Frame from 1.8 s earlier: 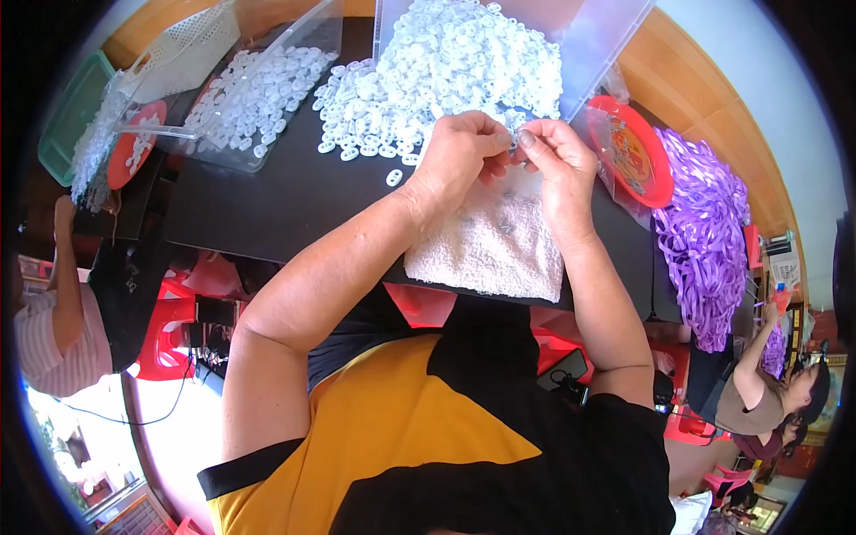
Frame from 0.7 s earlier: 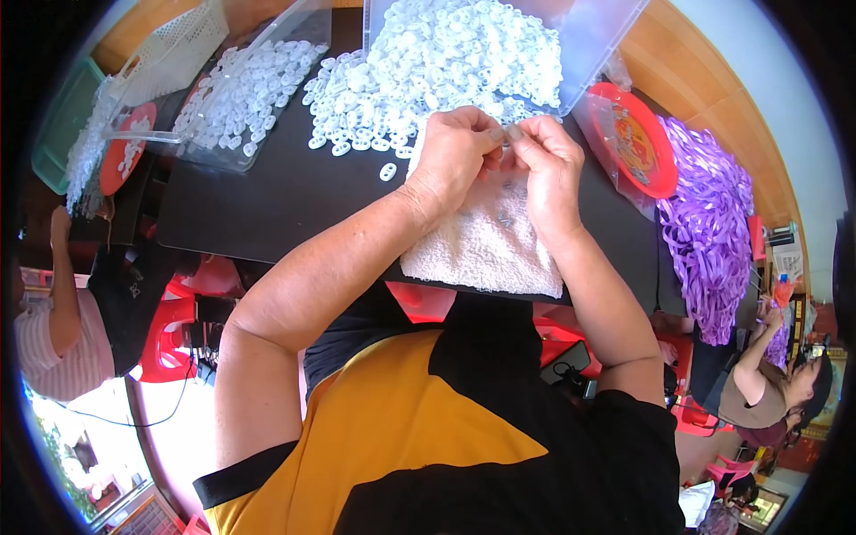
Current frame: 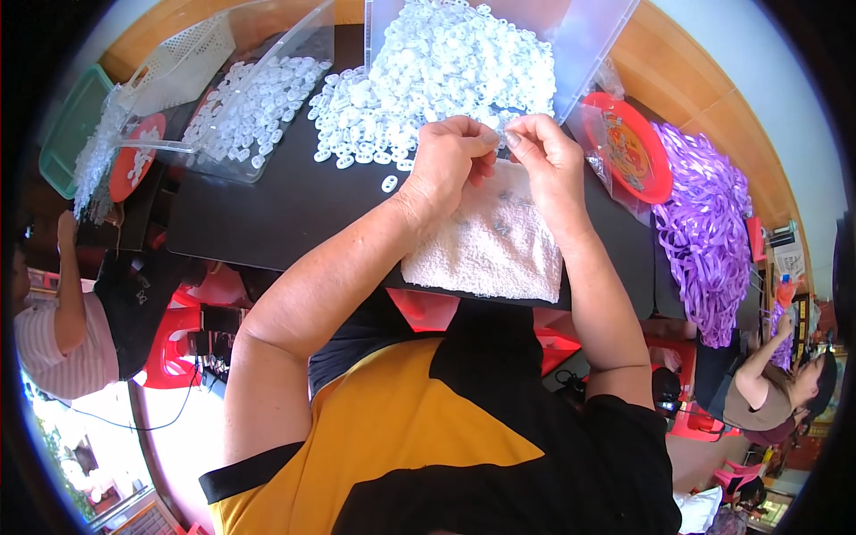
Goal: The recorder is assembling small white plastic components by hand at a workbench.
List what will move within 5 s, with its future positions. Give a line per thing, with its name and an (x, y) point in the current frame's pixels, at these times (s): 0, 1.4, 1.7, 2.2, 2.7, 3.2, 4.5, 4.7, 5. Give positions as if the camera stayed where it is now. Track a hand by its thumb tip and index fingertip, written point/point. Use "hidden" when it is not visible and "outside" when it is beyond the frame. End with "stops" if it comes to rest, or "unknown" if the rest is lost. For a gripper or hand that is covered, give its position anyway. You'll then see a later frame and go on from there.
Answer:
right hand: (512, 132)/(514, 131) (568, 113)/(565, 123) (545, 155)/(550, 150) (532, 156)/(544, 150) (540, 157)/(548, 149) (550, 151)/(556, 144) (545, 187)/(547, 181) stops

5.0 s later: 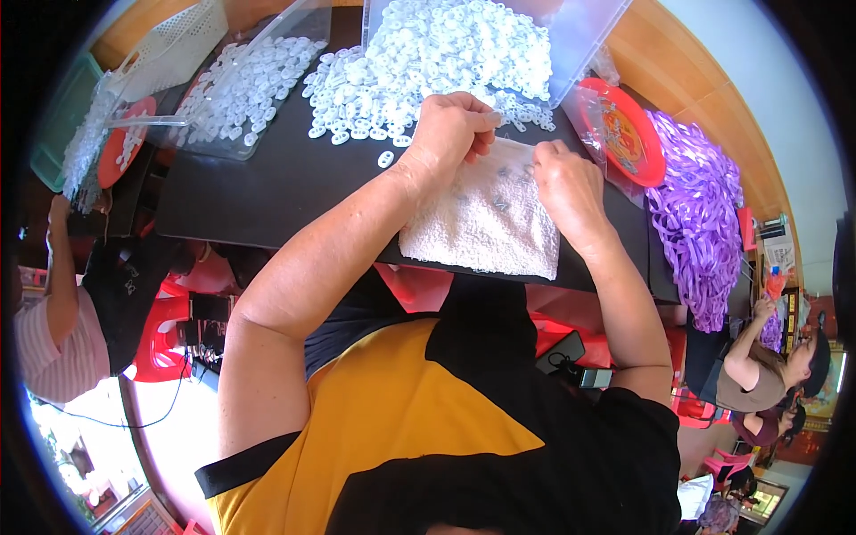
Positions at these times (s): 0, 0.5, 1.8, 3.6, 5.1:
small white plastic insert: hidden (525, 100) (511, 119) (507, 120) (504, 123)
right hand: (543, 168)/(546, 164) (527, 101)/(523, 106) (518, 115)/(511, 123) (511, 120)/(508, 127) (506, 122)/(505, 129)

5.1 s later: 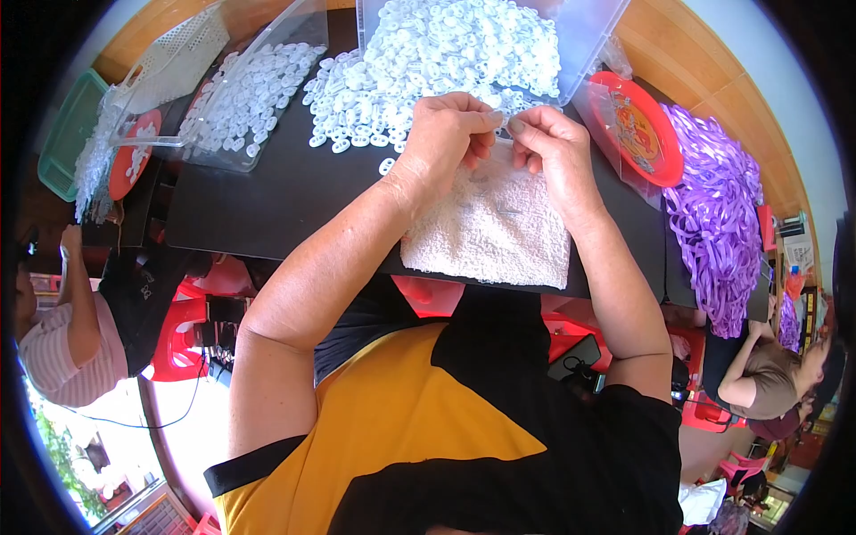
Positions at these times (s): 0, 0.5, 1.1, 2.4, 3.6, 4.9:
right hand: (512, 122)/(512, 130) (511, 123)/(511, 130) (511, 124)/(511, 131) (510, 126)/(509, 132) (507, 129)/(507, 132) (495, 136)/(499, 136)

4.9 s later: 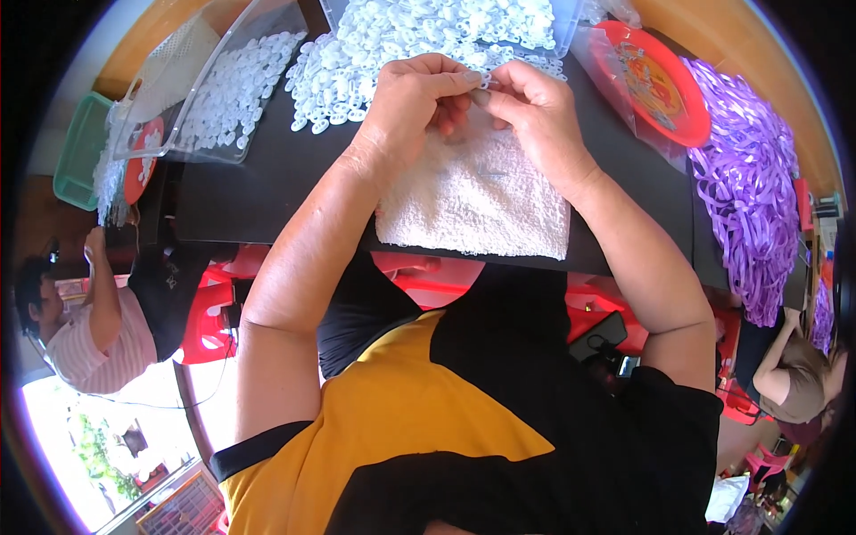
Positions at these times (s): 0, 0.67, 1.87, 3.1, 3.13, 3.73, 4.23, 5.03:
white oval plastic shell: (483, 79) (488, 80) (500, 87) (500, 84) (499, 84) (501, 88) stops
left hand: (472, 75)/(474, 83) (478, 77)/(475, 85) (496, 92)/(489, 79) (492, 83)/(492, 86) (492, 84)/(492, 87) (496, 89)/(492, 97) (498, 91)/(491, 98) (502, 93)/(497, 97)
right hand: (480, 96)/(486, 96) (484, 98)/(491, 96) (492, 97)/(504, 94) (509, 81)/(511, 79) stops

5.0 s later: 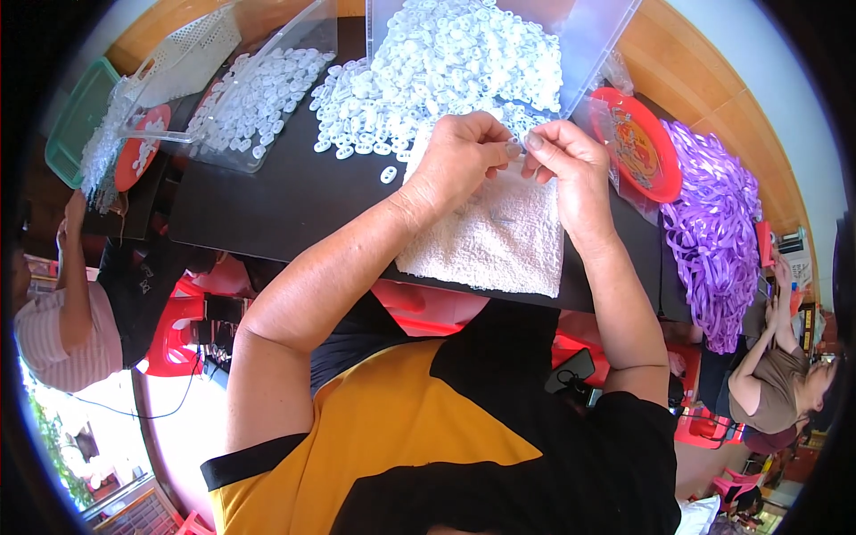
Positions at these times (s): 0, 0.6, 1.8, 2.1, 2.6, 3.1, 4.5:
white oval plastic shell: (518, 148) (512, 151) (515, 146) (517, 144) (518, 142) (522, 143) (580, 180)
left hand: (517, 149)/(510, 152) (515, 150)/(507, 156) (516, 143)/(510, 154) (517, 142)/(509, 153) (514, 139)/(508, 151) (520, 140)/(511, 152) (509, 119)/(505, 141)
right hand: (530, 137)/(527, 141) (523, 142)/(522, 155) (528, 135)/(521, 150) (535, 129)/(529, 152) (533, 129)/(527, 149) (533, 134)/(527, 150) (582, 178)/(590, 183)

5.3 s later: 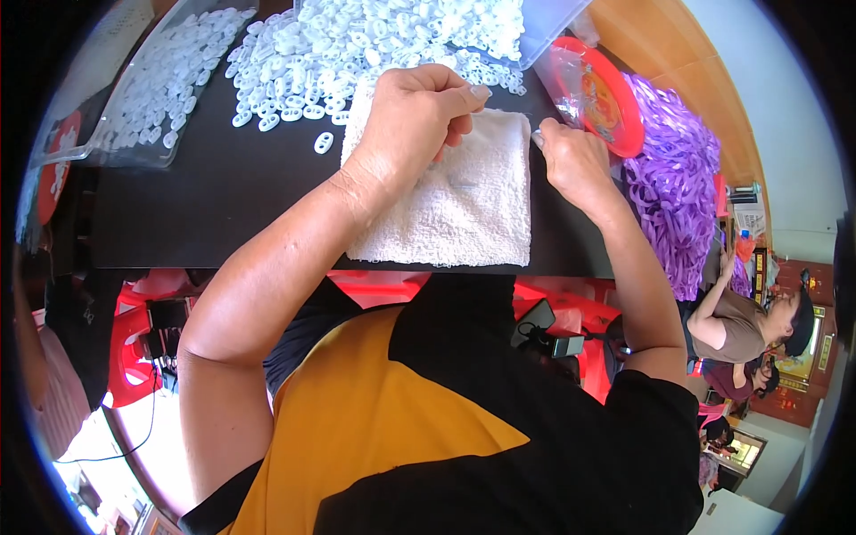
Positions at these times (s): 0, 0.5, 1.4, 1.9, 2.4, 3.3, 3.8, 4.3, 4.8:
white oval plastic shell: (538, 136) (540, 129) (502, 125) (496, 109) (495, 124) (501, 118) (501, 114) (487, 122) (489, 119)
left hand: (482, 92)/(476, 116) (484, 90)/(476, 108) (496, 139)/(495, 118) (496, 127)/(488, 106) (504, 148)/(499, 125) (493, 134)/(496, 111) (497, 131)/(499, 109) (495, 140)/(483, 118) (500, 138)/(486, 120)
right hand: (548, 142)/(550, 142) (542, 132)/(552, 137) (514, 116)/(513, 138) (511, 99)/(508, 122) (513, 114)/(504, 139) (518, 107)/(509, 128) (516, 109)/(507, 127) (503, 112)/(497, 137) (505, 108)/(497, 132)

